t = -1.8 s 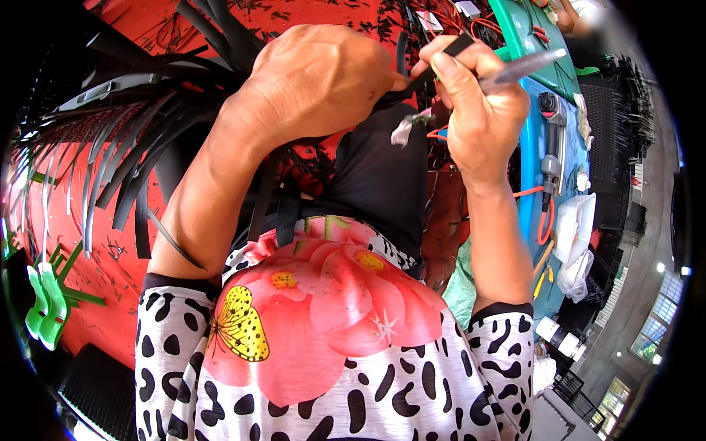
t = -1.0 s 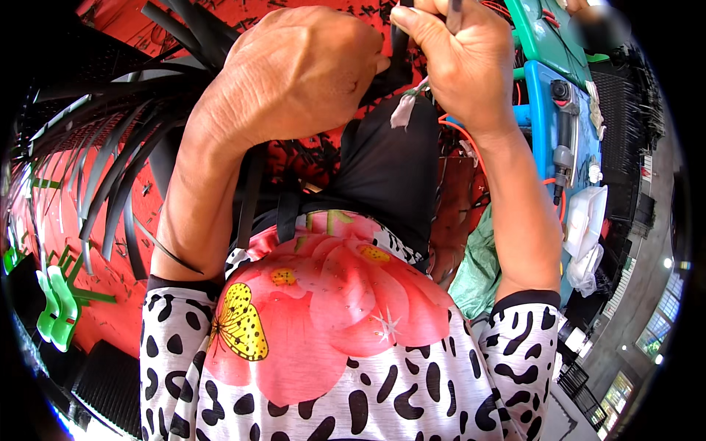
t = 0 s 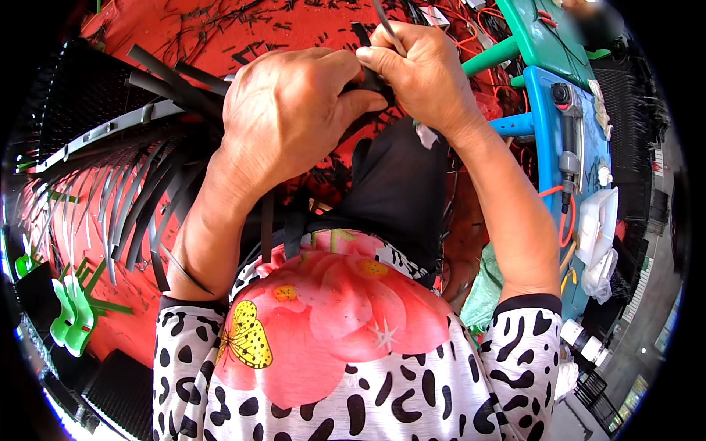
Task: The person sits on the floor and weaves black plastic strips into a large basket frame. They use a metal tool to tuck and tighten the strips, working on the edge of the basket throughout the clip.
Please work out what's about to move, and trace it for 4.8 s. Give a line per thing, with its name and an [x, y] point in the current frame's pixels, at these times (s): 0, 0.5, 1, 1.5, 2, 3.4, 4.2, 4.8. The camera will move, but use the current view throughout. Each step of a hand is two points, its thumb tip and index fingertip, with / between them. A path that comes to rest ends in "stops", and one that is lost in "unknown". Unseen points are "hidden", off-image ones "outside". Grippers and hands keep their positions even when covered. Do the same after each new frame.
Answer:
black woven basket frame: [143, 127] [119, 114] [133, 97] [148, 95] [140, 108] [205, 170] [197, 171] [193, 174]
pointed metal weaving tool: [395, 39] [381, 33] [386, 45] [420, 80] [414, 127] [374, 176] [384, 150] [393, 145]
black plastic strip: [367, 61] [353, 37] [356, 53] [364, 61] [363, 76] [336, 181] [341, 148] [346, 150]
left hand: [364, 104]/[340, 83] [358, 112]/[332, 82] [345, 122]/[357, 81] [346, 124]/[354, 85] [352, 131]/[352, 93] [325, 180]/[312, 129] [323, 159]/[319, 116] [324, 139]/[329, 117]
right hand: [358, 49]/[381, 60] [350, 36]/[384, 50] [354, 60]/[377, 75] [370, 93]/[381, 99] [385, 122]/[371, 122] [358, 153]/[348, 146] [357, 144]/[355, 154] [371, 130]/[364, 139]

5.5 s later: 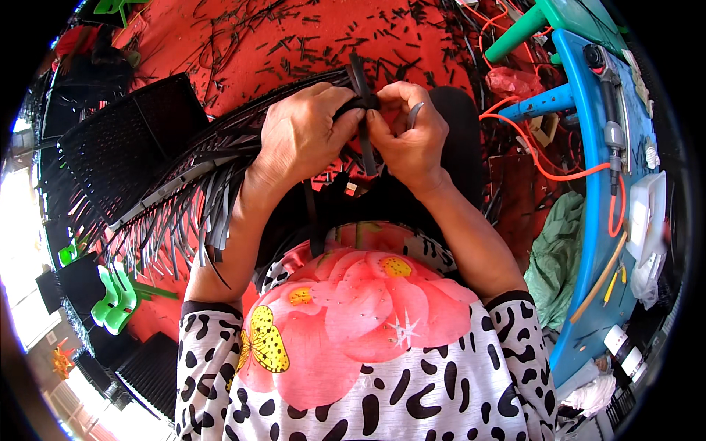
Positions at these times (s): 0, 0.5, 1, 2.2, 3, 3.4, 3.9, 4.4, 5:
black woven basket frame: [221, 154] [224, 152] [227, 145] [234, 144] [232, 141] stops
pointed metal weaving tool: [414, 116] [412, 111] [405, 61] [393, 107] [398, 107] [399, 103] [398, 107] [401, 105] [383, 67]
black plastic strip: [365, 132] [368, 134] [366, 139] [341, 169] [348, 165] [350, 166] [349, 166] [350, 162] [355, 153]
left hand: [352, 114]/[350, 96] [356, 110]/[347, 98] [363, 114]/[348, 102] [340, 135]/[332, 119] [341, 128]/[333, 113] [346, 130]/[338, 115] [345, 130]/[338, 117] [342, 126]/[335, 115] [349, 118]/[340, 110]
right hand: [369, 115]/[385, 94] [374, 106]/[388, 78] [366, 77]/[364, 80] [362, 126]/[345, 108] [361, 120]/[349, 99] [368, 121]/[352, 102] [362, 124]/[351, 102] [379, 104]/[353, 93] [350, 82]/[372, 93]

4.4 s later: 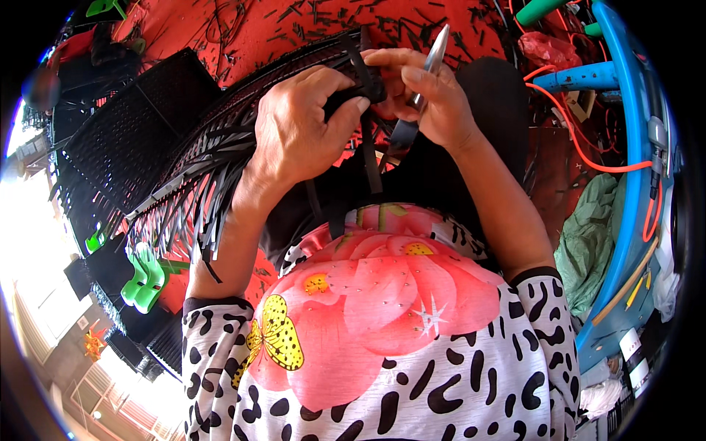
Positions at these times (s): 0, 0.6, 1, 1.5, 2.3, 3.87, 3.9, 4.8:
black woven basket frame: [226, 135] [227, 132] [228, 132] [227, 134] [227, 128] [180, 128] [182, 127] [215, 138]
pointed metal weaving tool: [426, 75] [400, 31] [426, 40] [414, 71] [441, 83] hidden hidden hidden
black plastic strip: [367, 143] [374, 133] [372, 134] [374, 133] [372, 127] [368, 74] [372, 73] [381, 122]
left hand: [355, 102]/[347, 89] [363, 93]/[353, 82] [362, 92]/[352, 82] [362, 92]/[354, 82] [360, 86]/[348, 77] [338, 39]/[327, 36] [339, 39]/[329, 34] [361, 101]/[345, 89]
right hand: [398, 75]/[367, 63] [362, 50]/[390, 62] [380, 46]/[374, 47] [366, 80]/[373, 60] [403, 73]/[398, 61] [390, 72]/[375, 41] [381, 68]/[362, 42] [382, 58]/[376, 50]

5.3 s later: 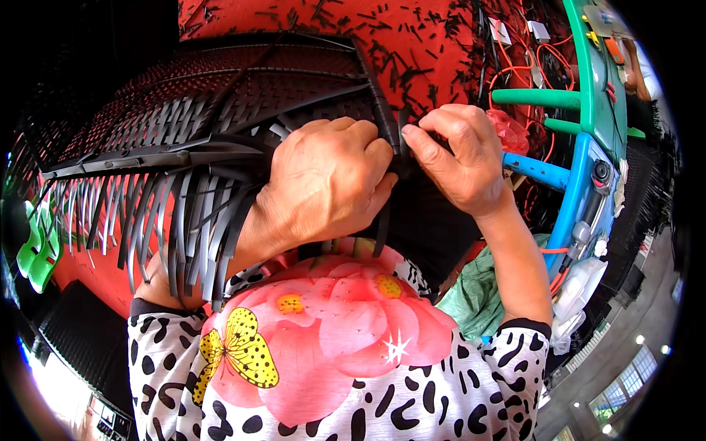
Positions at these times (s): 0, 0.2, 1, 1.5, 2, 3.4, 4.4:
black woven basket frame: [215, 121] [219, 121] [239, 118] [236, 119] [236, 115] [236, 112] [232, 110]
black plastic strip: [386, 209] [408, 164] [425, 189] [412, 197] [405, 195] [396, 163] [397, 160]
left hand: [380, 180]/[376, 159] [381, 197]/[380, 169] [380, 213]/[388, 186] [377, 213]/[383, 188] [373, 211]/[380, 189] [379, 196]/[378, 178] [395, 189]/[371, 179]
right hand: [413, 158]/[413, 128] [421, 152]/[423, 141] [429, 190]/[431, 179] [422, 199]/[425, 190] [414, 209]/[429, 199] [405, 169]/[409, 170] [401, 156]/[413, 152]

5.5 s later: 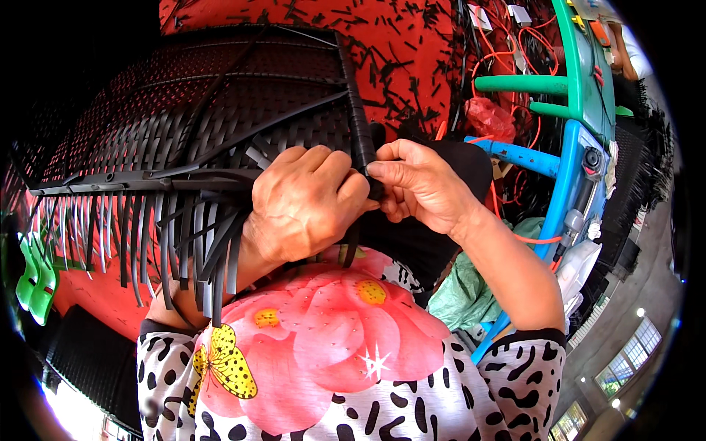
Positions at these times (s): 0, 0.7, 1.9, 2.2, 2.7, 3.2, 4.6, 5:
black woven basket frame: [215, 127] [219, 126] [217, 120] [213, 118] [207, 121] [202, 121] [186, 129] [181, 134]
black plastic strip: [373, 182] [375, 183] [356, 211] [352, 205] [345, 198] [358, 186] [409, 173] [400, 165]
left hand: [361, 208]/[344, 191] [359, 208]/[345, 189] [364, 179]/[347, 164] [357, 167]/[347, 148] [353, 166]/[334, 150] [362, 151]/[352, 133] [374, 166]/[357, 154] [369, 161]/[358, 151]
right hand: [370, 164]/[375, 162] [373, 160]/[371, 150] [376, 160]/[361, 140] [380, 159]/[363, 132] [365, 153]/[358, 133] [370, 162]/[376, 131] [407, 178]/[400, 206] [389, 174]/[389, 195]

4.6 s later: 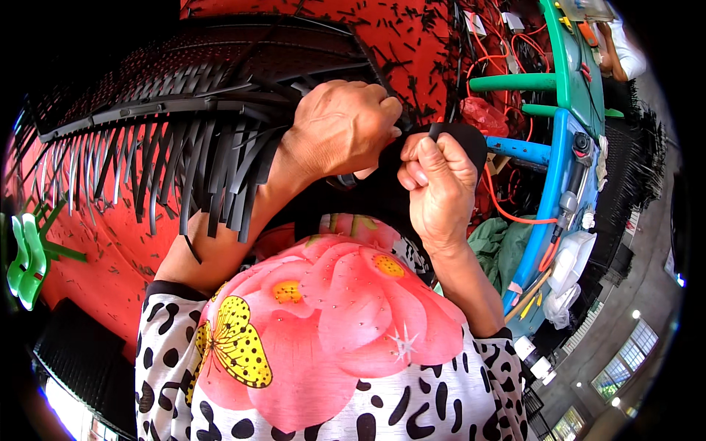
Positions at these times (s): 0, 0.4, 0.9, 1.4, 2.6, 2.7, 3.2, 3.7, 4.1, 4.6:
black woven basket frame: [215, 88] [209, 92] [218, 90] [238, 78] [252, 66] [252, 65] [258, 62] stops
black plastic strip: [428, 132] [421, 124] [424, 73] [417, 106] [419, 140] [421, 146] [421, 141] [421, 146] [419, 141] [415, 147]
left hand: [391, 135]/[377, 122] [387, 129]/[378, 119] [400, 129]/[382, 114] [392, 145]/[376, 132] [393, 157]/[384, 140] [387, 159]/[386, 137] [391, 155]/[384, 141] [392, 160]/[389, 135] [395, 159]/[392, 135] [392, 157]/[385, 144]
right hand: [427, 136]/[420, 163] [412, 131]/[409, 153] [415, 68]/[413, 94] [430, 104]/[437, 83] [422, 139]/[427, 131] [419, 146]/[427, 140] [421, 143]/[430, 135] [422, 147]/[429, 137] [424, 144]/[429, 128] [420, 148]/[424, 137]

